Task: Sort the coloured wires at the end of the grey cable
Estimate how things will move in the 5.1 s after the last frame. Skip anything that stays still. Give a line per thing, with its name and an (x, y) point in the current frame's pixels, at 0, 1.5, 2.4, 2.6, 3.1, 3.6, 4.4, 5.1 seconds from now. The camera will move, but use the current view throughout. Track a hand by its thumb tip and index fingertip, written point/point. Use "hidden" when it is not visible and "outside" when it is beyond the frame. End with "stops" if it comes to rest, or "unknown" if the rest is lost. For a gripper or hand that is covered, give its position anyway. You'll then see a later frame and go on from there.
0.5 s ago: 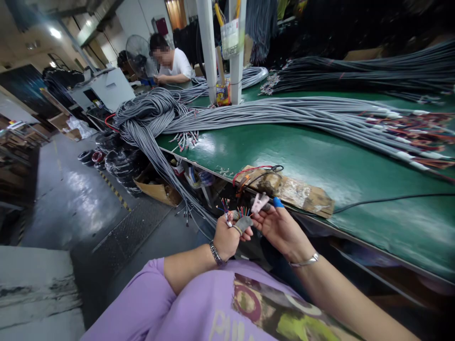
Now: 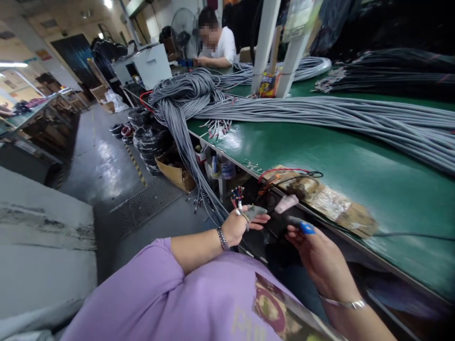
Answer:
grey cable with coloured wire ends: (243, 208) (268, 239) (259, 230) (264, 233) (251, 218) (258, 227) (257, 228) (260, 232)
left hand: (260, 207)/(265, 213) (283, 251)/(273, 257) (273, 243)/(262, 249) (277, 247)/(267, 247) (265, 222)/(259, 227) (274, 238)/(262, 243) (273, 238)/(262, 247) (276, 240)/(263, 251)
right hand: (301, 223)/(295, 224) (287, 242)/(284, 248) (263, 233)/(268, 235) (263, 232)/(268, 236) (270, 230)/(273, 238) (266, 230)/(267, 234) (270, 232)/(267, 235) (287, 223)/(282, 236)

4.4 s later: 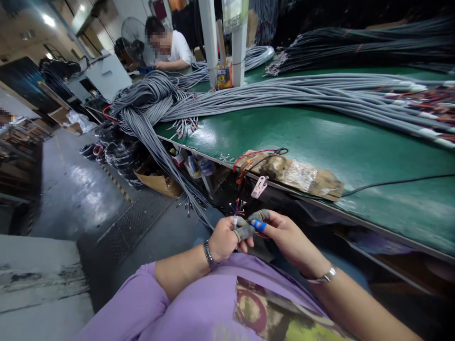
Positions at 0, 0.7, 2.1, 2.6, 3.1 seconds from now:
grey cable with coloured wire ends: (240, 221) (244, 224) (237, 217) (237, 210) (238, 211)
left hand: (257, 226)/(249, 239) (259, 228)/(251, 243) (249, 217)/(244, 227) (250, 211)/(245, 222) (250, 213)/(246, 225)
right hand: (252, 222)/(252, 224) (266, 208)/(265, 221) (254, 215)/(258, 219) (252, 210)/(251, 213) (251, 211)/(252, 215)

